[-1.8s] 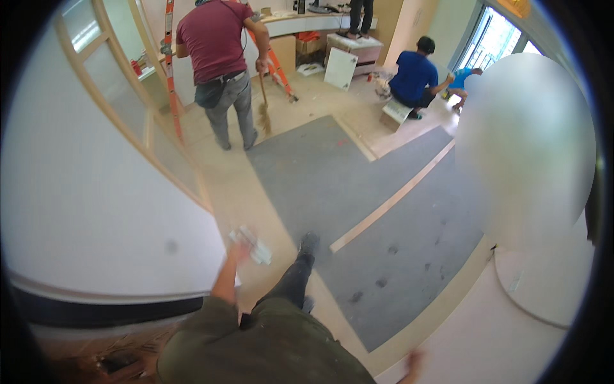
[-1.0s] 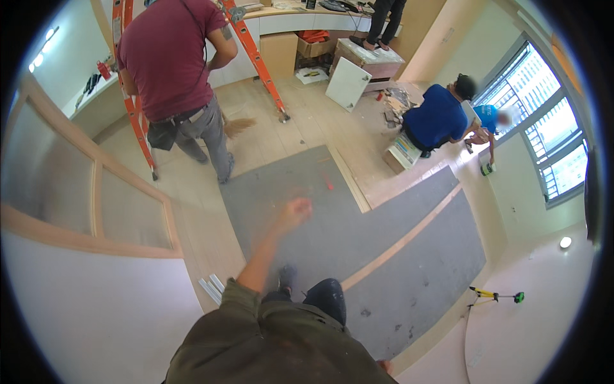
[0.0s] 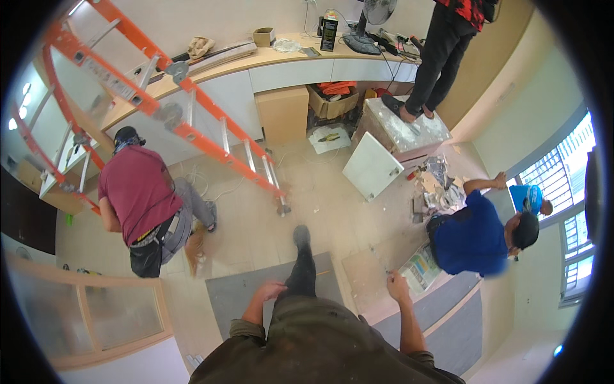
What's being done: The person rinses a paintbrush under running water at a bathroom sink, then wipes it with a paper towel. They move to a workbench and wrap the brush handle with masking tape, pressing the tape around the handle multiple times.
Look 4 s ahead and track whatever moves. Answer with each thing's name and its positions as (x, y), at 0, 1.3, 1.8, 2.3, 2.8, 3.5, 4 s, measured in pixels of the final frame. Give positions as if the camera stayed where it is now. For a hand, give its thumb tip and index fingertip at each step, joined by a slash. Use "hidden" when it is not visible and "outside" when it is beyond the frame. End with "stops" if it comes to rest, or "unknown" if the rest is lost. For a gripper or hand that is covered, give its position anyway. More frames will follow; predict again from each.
thin paint-spattered paintbrush: (389, 274) (326, 56) (307, 33) (302, 45) (347, 74) (340, 139) (339, 139)
dirty grayish round rag: (286, 45) (286, 45) (285, 38) (273, 58) (288, 44) stops
left hand: (288, 287)/(287, 285) (279, 56)/(280, 54) (277, 27)/(278, 29) (262, 46)/(262, 49) (288, 29)/(284, 27) (312, 140)/(311, 143) (320, 136)/(316, 137)
right hand: (391, 275)/(391, 272) (338, 63)/(336, 60) (317, 40)/(316, 36) (314, 49)/(312, 47) (354, 77)/(353, 76) (345, 141)/(344, 142) (342, 142)/(343, 142)

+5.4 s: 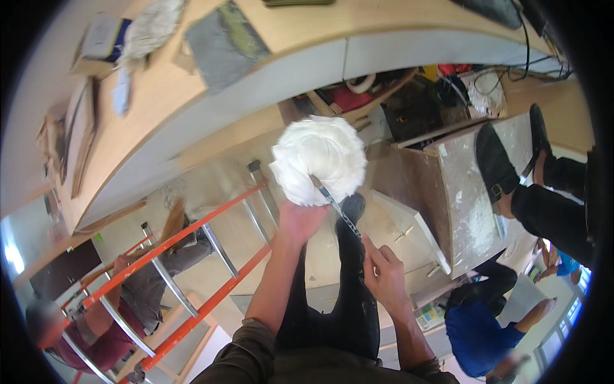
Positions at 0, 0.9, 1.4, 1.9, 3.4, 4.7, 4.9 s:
thin paint-spattered paintbrush: (342, 215) (298, 320) (227, 333) (164, 352) outside (191, 381) (204, 362)
clean white round rag: (319, 158) (255, 191) (184, 173) (140, 181) (142, 226) (148, 170) (155, 132)
left hand: (298, 184)/(316, 170) (258, 225)/(257, 206) (183, 213)/(175, 184) (141, 216)/(134, 198) (138, 281)/(109, 229) (128, 218)/(114, 167) (118, 166)/(119, 124)
right hand: (370, 259)/(365, 235) (358, 350)/(332, 345) (318, 375)/(275, 372) outside outside outside outside

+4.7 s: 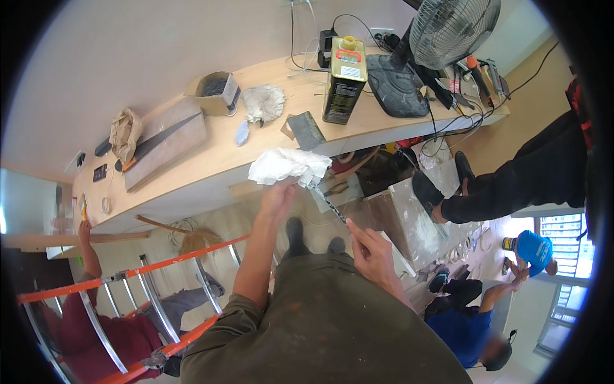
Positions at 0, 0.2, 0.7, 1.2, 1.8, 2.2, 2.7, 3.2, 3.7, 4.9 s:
thin paint-spattered paintbrush: (330, 204) (332, 201) (364, 189) (291, 168) (267, 247) (273, 292) (288, 276) (319, 269) (284, 248) (219, 209)
clean white round rag: (289, 167) (292, 156) (273, 96) (269, 100) stops
roll of masking tape: (106, 204) (106, 204) (106, 204) (106, 204) (106, 204) (106, 204) (106, 204) (106, 204) (106, 204) (122, 206)
left hand: (293, 175)/(289, 159) (292, 159)/(289, 147) (272, 108)/(275, 108) (298, 187)/(305, 182) (272, 264)/(268, 264) (286, 303)/(284, 299) (306, 354)/(305, 355) (311, 338)/(309, 335) (230, 267)/(224, 262) (121, 221)/(121, 217)
right hand: (355, 240)/(350, 219) (355, 238)/(352, 219) (370, 233)/(373, 225) (322, 202)/(318, 194) (358, 247)/(362, 245) (336, 274)/(329, 267) (312, 282)/(313, 276) (333, 278)/(343, 272) (301, 254)/(307, 252) (229, 209)/(234, 207)

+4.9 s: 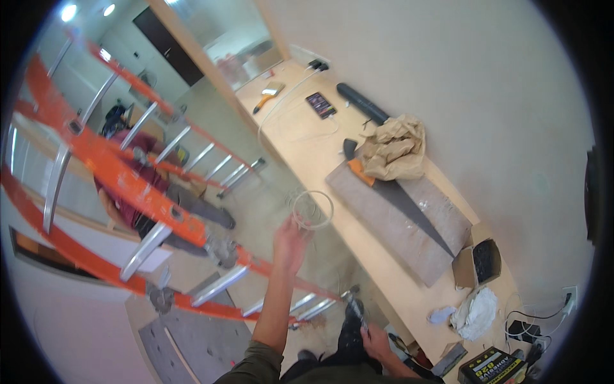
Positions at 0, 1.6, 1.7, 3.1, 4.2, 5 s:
thin paint-spattered paintbrush: (358, 314) outside (188, 382) outside outside (121, 370)
roll of masking tape: (312, 209) outside outside hidden outside (122, 379)
left hand: (293, 219)/(297, 213) outside outside outside outside (124, 373)/(121, 371)
right hand: (362, 328)/(365, 329) outside outside outside outside (123, 372)/(118, 370)

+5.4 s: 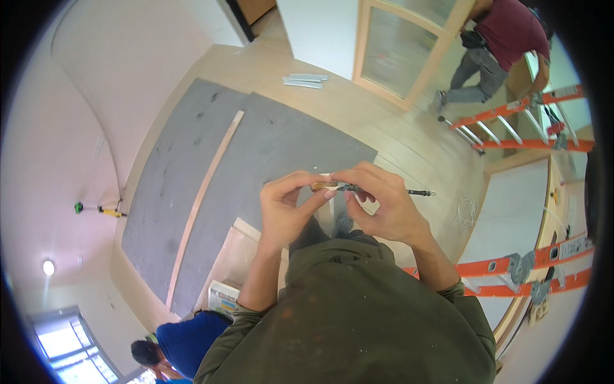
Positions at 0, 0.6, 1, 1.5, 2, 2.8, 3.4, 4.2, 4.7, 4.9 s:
thin paint-spattered paintbrush: (369, 190) (362, 131) (338, 108) (358, 99) (378, 105) (378, 143) (391, 163) (374, 132) (412, 154) (411, 155)
roll of masking tape: (328, 204) (331, 126) (324, 118) (314, 109) (340, 104) (380, 100) (394, 112) (385, 167) (387, 105) (359, 145)
left hand: (328, 194)/(327, 179) (323, 130)/(330, 112) (323, 112)/(326, 107) (339, 104)/(341, 99) (349, 122)/(350, 110) (362, 121)/(373, 122) (380, 128)/(399, 102) (360, 148)/(378, 107) (356, 148)/(362, 122) (373, 154)/(373, 129)
right hand: (350, 197)/(337, 179) (351, 129)/(344, 104) (331, 112)/(330, 87) (343, 95)/(345, 78) (362, 99)/(366, 95) (366, 141)/(358, 127) (371, 153)/(395, 148) (388, 143)/(389, 135) (393, 136)/(390, 130) (394, 140)/(392, 136)

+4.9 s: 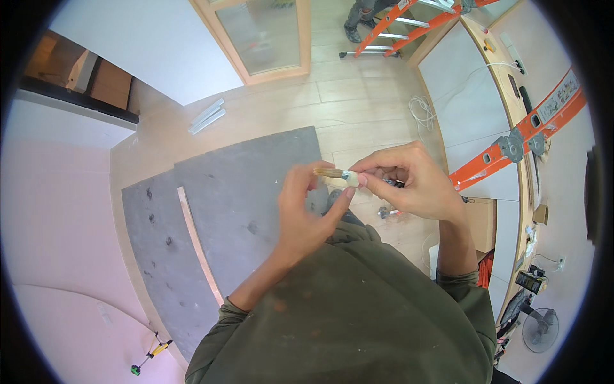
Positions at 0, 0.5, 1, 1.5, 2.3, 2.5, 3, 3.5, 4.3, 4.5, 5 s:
thin paint-spattered paintbrush: (389, 181) (390, 189) (374, 170) (362, 170) (358, 219) (352, 234) (357, 239) (366, 223) (384, 177) (381, 176) (372, 189)
roll of masking tape: (328, 195) (349, 216) (335, 203) (318, 185) (323, 168) (321, 170) (327, 155) (325, 137) (324, 237) (326, 243) (320, 231)
left hand: (346, 192)/(328, 168) (343, 199)/(331, 172) (349, 199)/(348, 182) (327, 187)/(329, 180) (322, 202)/(330, 204) (326, 207)/(332, 208) (320, 200)/(339, 176) (325, 187)/(343, 170) (326, 230)/(346, 207) (337, 224)/(333, 218) (309, 244)/(314, 230)
right hand: (364, 179)/(356, 172) (364, 189)/(356, 183) (366, 169)/(357, 164) (353, 167)/(345, 163) (353, 212)/(343, 211) (355, 227)/(350, 226) (369, 235)/(374, 228) (380, 217)/(380, 214) (376, 174)/(382, 172) (379, 174)/(376, 167) (374, 190)/(351, 181)

